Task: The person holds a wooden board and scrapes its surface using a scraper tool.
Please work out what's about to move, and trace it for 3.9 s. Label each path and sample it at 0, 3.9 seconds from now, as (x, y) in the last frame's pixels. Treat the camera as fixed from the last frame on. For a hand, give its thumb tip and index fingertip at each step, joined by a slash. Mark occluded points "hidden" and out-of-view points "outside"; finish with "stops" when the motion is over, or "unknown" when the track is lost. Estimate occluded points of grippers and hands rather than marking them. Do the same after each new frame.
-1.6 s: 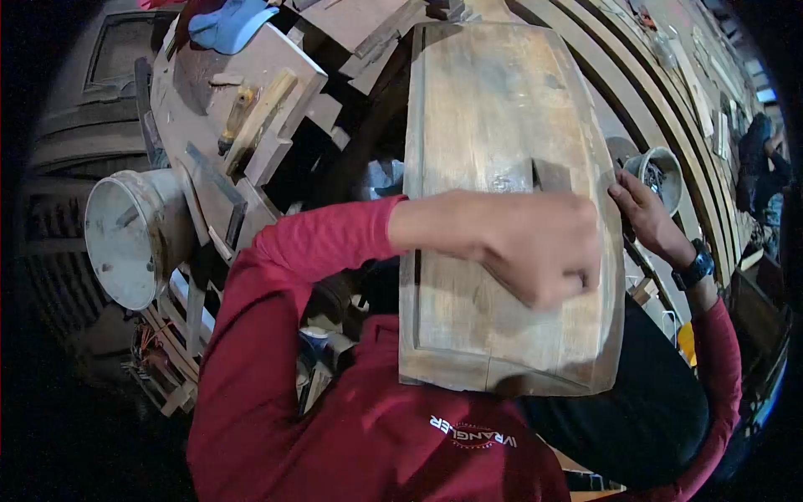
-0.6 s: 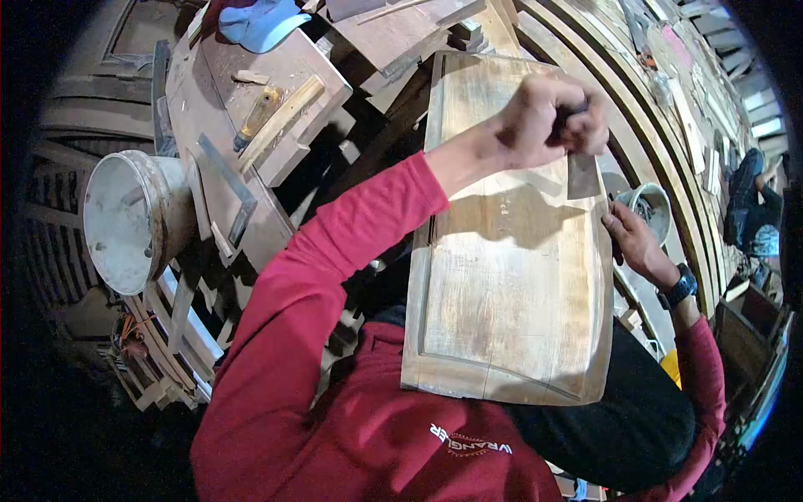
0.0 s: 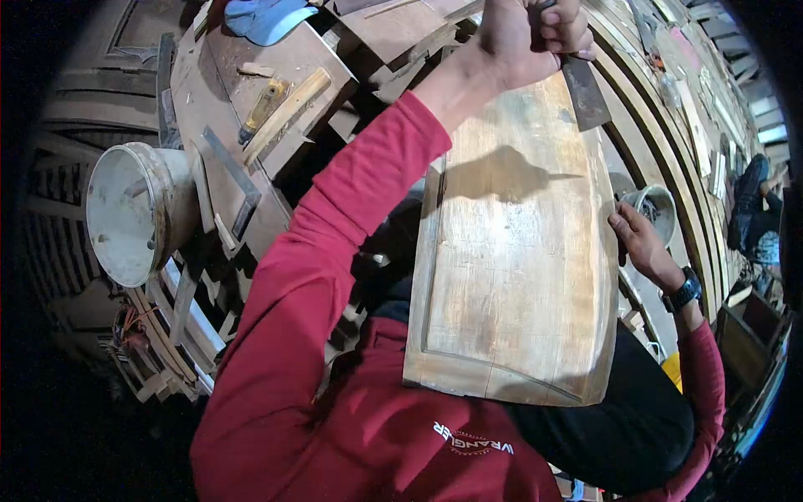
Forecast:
left hand: outside/(536, 18) outside
right hand: (612, 214)/(603, 212) (630, 207)/(629, 202)

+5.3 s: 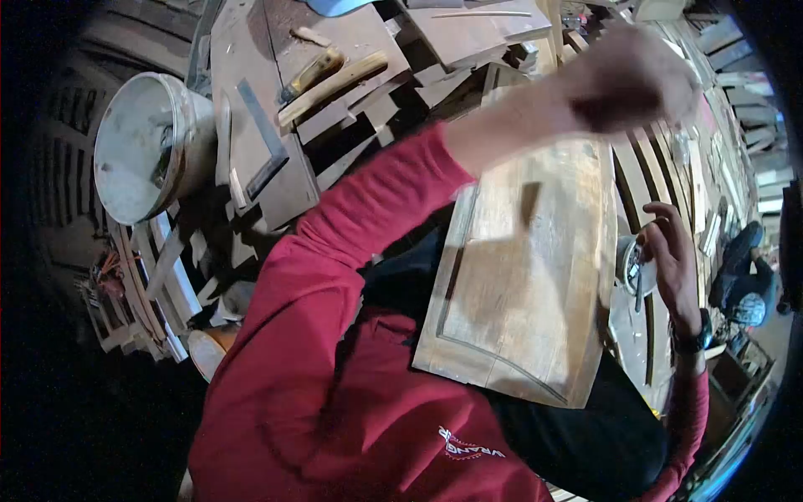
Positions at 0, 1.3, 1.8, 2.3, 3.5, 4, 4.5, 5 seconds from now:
curved wooden board: (533, 238) (534, 226) (534, 222) (537, 229) (531, 240) (539, 238) (541, 230) (538, 230)
left hand: (678, 115)/(657, 114) (277, 153)/(307, 135) (429, 258)/(441, 262) (387, 212)/(411, 213) (251, 194)/(321, 172) (274, 254)/(330, 248) (281, 235)/(325, 236) (333, 260)/(364, 261)
right hand: (652, 228)/(646, 215) (619, 248)/(619, 250) (608, 252)/(605, 244) (609, 253)/(612, 248) (613, 253)/(614, 250) (621, 251)/(633, 238) (613, 253)/(613, 247) (612, 256)/(613, 247)

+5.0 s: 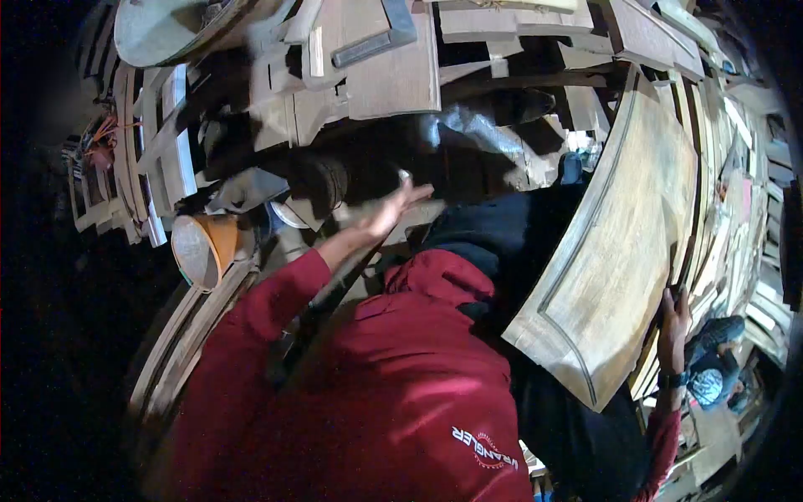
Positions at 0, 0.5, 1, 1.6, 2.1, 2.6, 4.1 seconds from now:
curved wooden board: (621, 236) (629, 229) (629, 231) (626, 226) (645, 242) (637, 250) (638, 283)
metal-bladed scraper: hidden hidden hidden (675, 273) (684, 282) (680, 278) (687, 315)
left hand: (405, 177)/(429, 188) (535, 213)/(541, 213) (585, 206)/(583, 207) (665, 177)/(655, 185) (679, 231)/(669, 236) (631, 168)/(622, 179) (567, 235)/(562, 221)
right hand: (668, 291)/(668, 282) (667, 290)/(667, 277) (668, 301)/(674, 289) (664, 303)/(671, 299) (664, 320)/(675, 301) (662, 312)/(671, 302) (666, 336)/(663, 338)

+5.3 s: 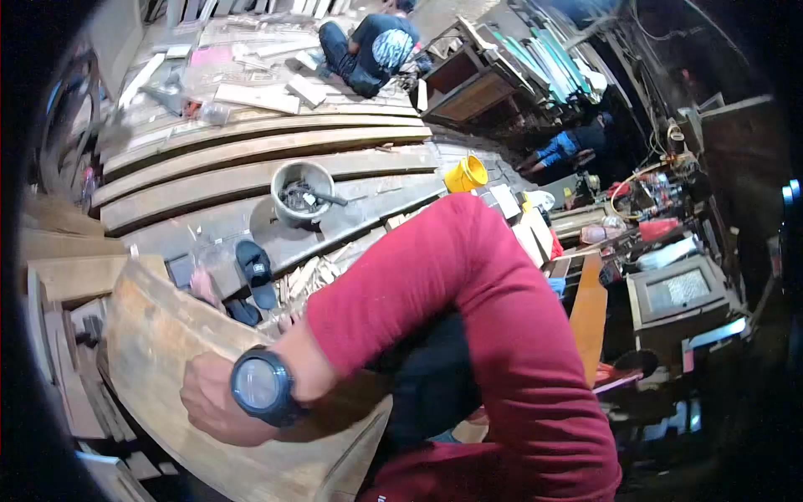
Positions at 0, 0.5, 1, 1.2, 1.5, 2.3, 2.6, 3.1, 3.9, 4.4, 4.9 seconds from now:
curved wooden board: (226, 408) (226, 400) (222, 416) (224, 405) (222, 400) (237, 388) (229, 384) (212, 418) (220, 385) (218, 387) (224, 434)
metal-bladed scraper: hidden (168, 365) hidden hidden hidden (159, 363) (161, 372) (175, 369) (164, 343) (174, 344) (201, 385)
left hand: (251, 447)/(249, 423) (254, 424)/(250, 405) (253, 415)/(249, 399) (252, 414)/(248, 399) (251, 413)/(247, 400) (243, 462)/(233, 449) (240, 462)/(240, 454) (244, 467)/(241, 460) (238, 459)/(235, 448) unknown
right hand: (226, 413)/(233, 408) (206, 382)/(203, 375) (207, 393)/(209, 387) (208, 388)/(209, 384) (206, 381)/(205, 372) (190, 369)/(170, 352) (192, 372)/(163, 358) (197, 363)/(172, 359) (185, 333)/(163, 336) (194, 336)/(174, 339) (230, 391)/(208, 380)

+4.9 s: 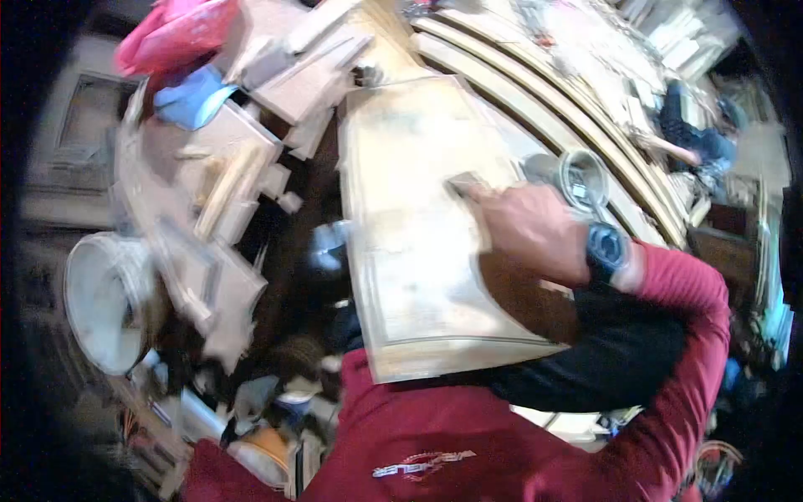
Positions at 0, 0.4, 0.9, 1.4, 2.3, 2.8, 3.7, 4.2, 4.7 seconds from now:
curved wooden board: (433, 232) (433, 232) (444, 228) (427, 242) (436, 225) (438, 215) stops
metal-bladed scraper: (472, 190) (481, 195) (455, 171) (498, 185) (461, 158) (449, 184) (448, 158) (468, 182) (456, 162)
left hand: (157, 371)/(154, 359) (356, 81)/(355, 74) (404, 107)/(395, 99) (426, 87)/(422, 80) (424, 82)/(417, 80) (420, 81)/(414, 82) (423, 82)/(417, 84) (418, 83)/(414, 86) (414, 78)/(410, 81)
right hand: (491, 218)/(478, 195) (498, 227)/(490, 203) (493, 203)/(473, 163) (503, 212)/(509, 197) (478, 202)/(485, 194) (463, 242)/(455, 191) (479, 210)/(460, 166) (489, 237)/(481, 189) (473, 211)/(470, 178)

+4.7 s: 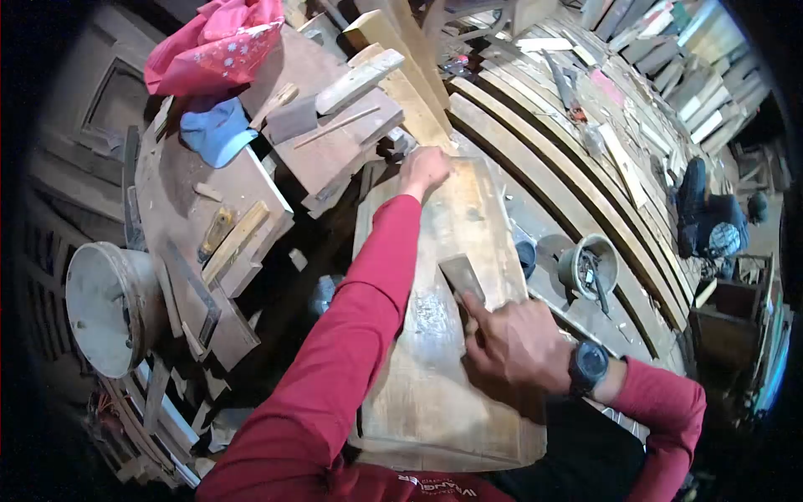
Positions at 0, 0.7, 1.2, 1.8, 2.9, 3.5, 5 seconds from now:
curved wooden board: (445, 307) (440, 308) (439, 308) (443, 309) (417, 328) (421, 325) (449, 308)
metal-bladed scraper: (465, 285) (463, 270) (468, 306) (478, 273) (496, 299) (480, 271) (451, 299)
right hand: (471, 340)/(477, 301) (463, 331)/(477, 291) (457, 356)/(480, 328) (468, 327)/(477, 285) (471, 351)/(470, 340) (466, 325)/(468, 308) (453, 362)/(455, 335)

